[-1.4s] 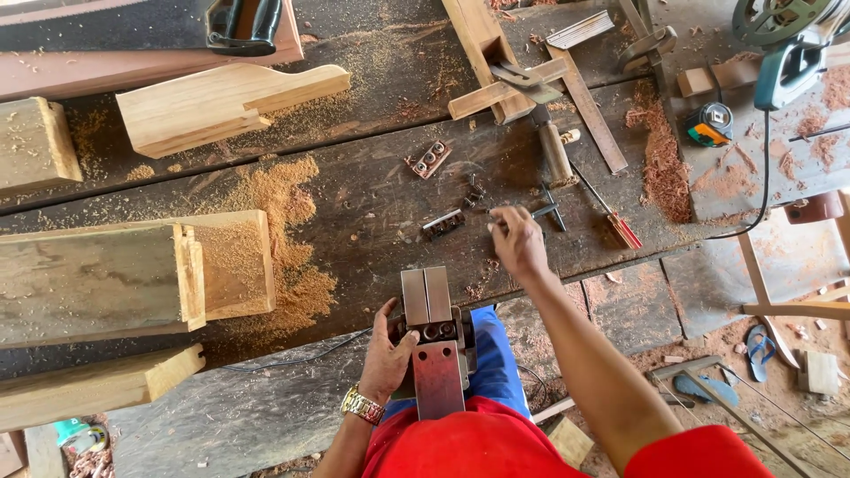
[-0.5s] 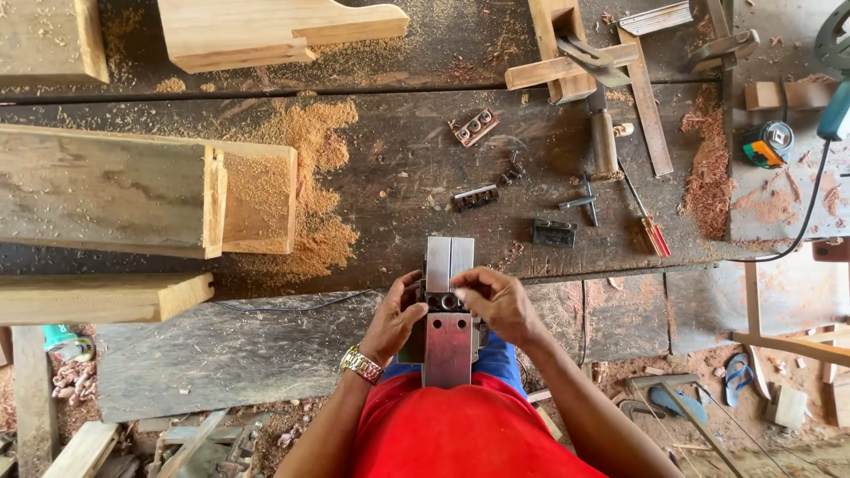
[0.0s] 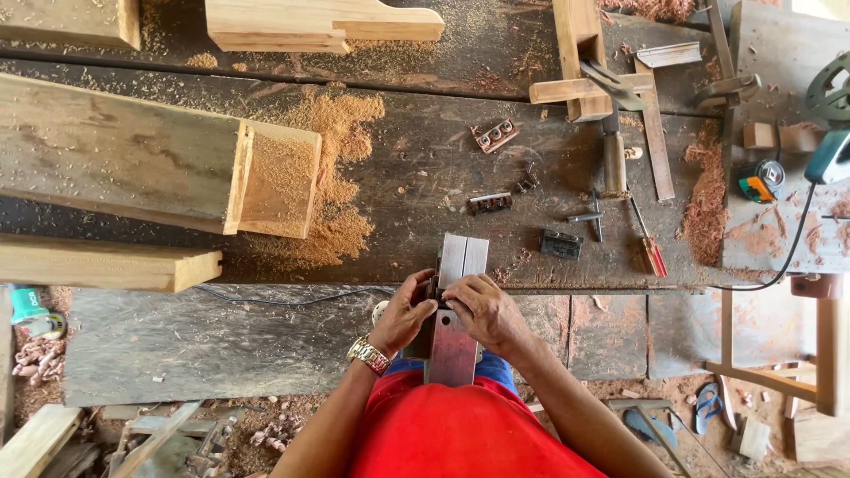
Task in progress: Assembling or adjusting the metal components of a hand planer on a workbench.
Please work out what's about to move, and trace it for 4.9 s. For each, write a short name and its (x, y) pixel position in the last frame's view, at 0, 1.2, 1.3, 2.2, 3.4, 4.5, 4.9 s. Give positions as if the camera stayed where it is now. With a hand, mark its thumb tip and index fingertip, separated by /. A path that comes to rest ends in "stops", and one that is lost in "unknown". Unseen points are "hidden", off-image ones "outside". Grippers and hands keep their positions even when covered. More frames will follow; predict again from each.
right hand: (450, 302)/(449, 295) (436, 305)/(450, 299) (432, 303)/(446, 298) (442, 310)/(446, 293) stops

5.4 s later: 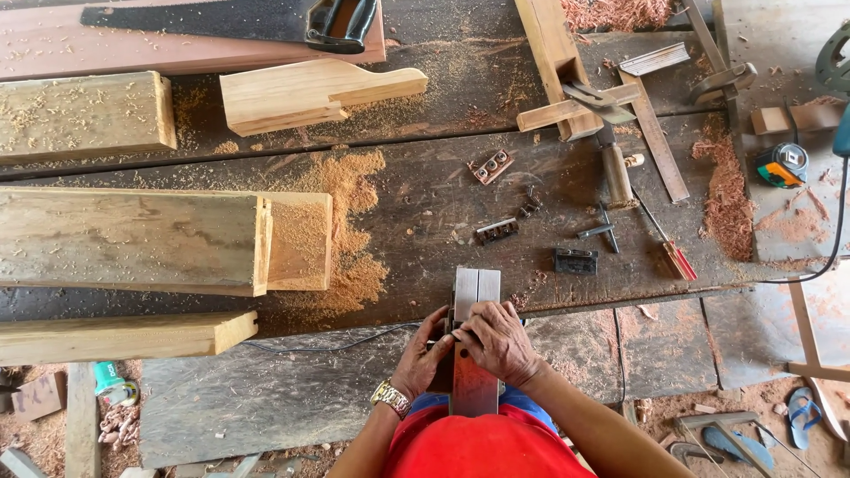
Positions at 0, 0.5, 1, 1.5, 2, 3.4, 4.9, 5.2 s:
right hand: (458, 338)/(466, 329) (462, 341)/(462, 328) (460, 338)/(462, 323) (463, 337)/(461, 324) (466, 336)/(463, 326) (464, 342)/(460, 324) (461, 332)/(463, 322) (507, 339)/(527, 314)

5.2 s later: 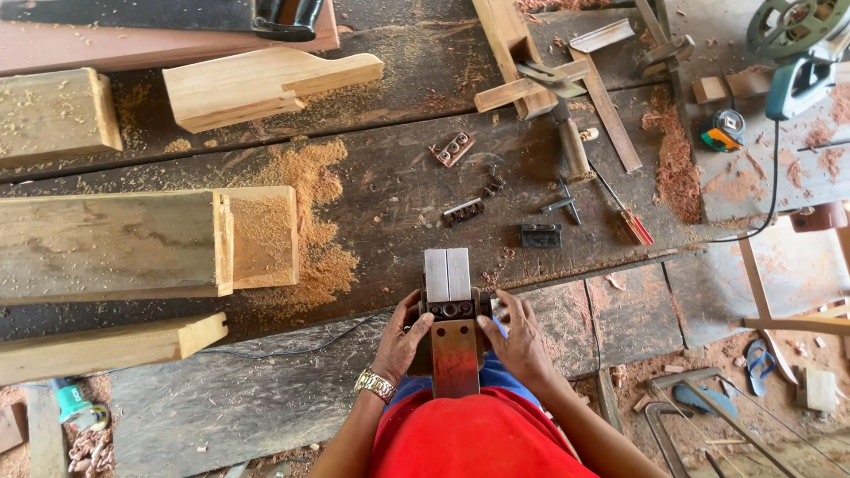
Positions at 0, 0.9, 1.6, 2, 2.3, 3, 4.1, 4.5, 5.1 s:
small dark bolt: hidden (490, 206) (465, 262) (453, 304) (452, 306) hidden hidden hidden hidden
left hand: (430, 316)/(420, 290) (429, 312)/(415, 290) (428, 310)/(416, 289) (434, 311)/(421, 288) (435, 311)/(424, 288) (433, 310)/(424, 285) (435, 309)/(424, 288) (437, 310)/(417, 284) (447, 317)/(422, 282)
right hand: (481, 319)/(499, 293) (493, 211)/(495, 204) (469, 261)/(463, 256) (458, 308)/(455, 302) (456, 311)/(456, 304) (443, 302)/(460, 299) (448, 309)/(457, 302) stops

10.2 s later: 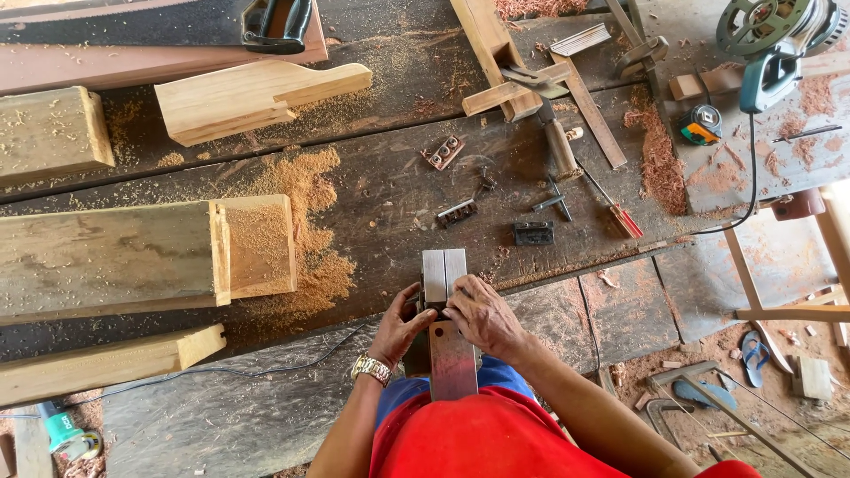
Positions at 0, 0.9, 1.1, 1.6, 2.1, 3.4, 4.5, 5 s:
green electric hand planer with metal sole: (446, 323) (441, 325) (429, 328) (417, 312) (406, 287) (398, 265) stops
T-handle socket wrench: (552, 200) (552, 200) (552, 200) (552, 200) (552, 200) (552, 200) (469, 201) (423, 220)
left hand: (436, 313)/(419, 284) (432, 315)/(415, 287) (418, 320)/(395, 293) (408, 304)/(375, 287) (400, 273)/(356, 270) (391, 252)/(341, 247) (392, 253)/(348, 248) (392, 254)/(349, 242)
right hand: (449, 314)/(450, 305) (447, 315)/(448, 306) (434, 316)/(434, 309) (419, 297)/(419, 289) (414, 268)/(410, 263) (488, 218)/(490, 220) (473, 217)/(479, 216) (430, 242)/(420, 236)

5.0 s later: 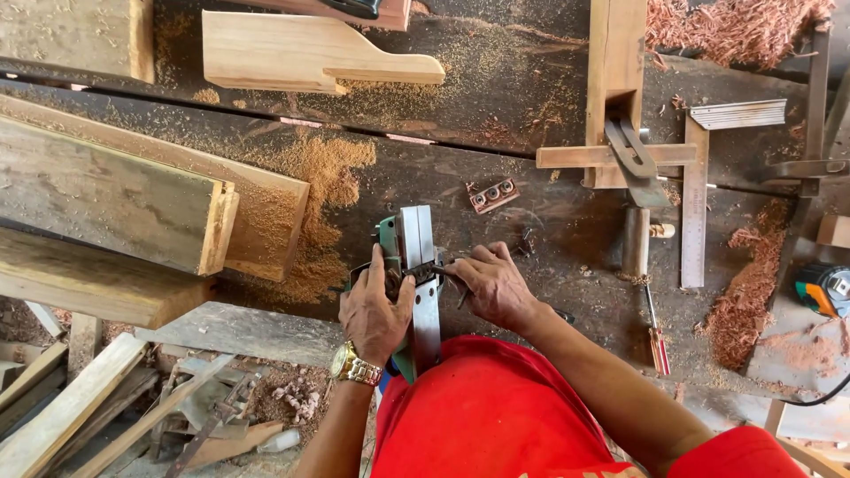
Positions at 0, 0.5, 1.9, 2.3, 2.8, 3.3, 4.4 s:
T-handle socket wrench: (453, 275) (448, 273) (442, 276) (441, 274) (438, 271) (442, 272) (432, 278)
right hand: (457, 283)/(448, 273) (457, 281)/(445, 272) (444, 282)/(438, 274) (441, 280)/(438, 271) (433, 280)/(440, 270) (443, 278)/(445, 273) (417, 285)/(424, 274)

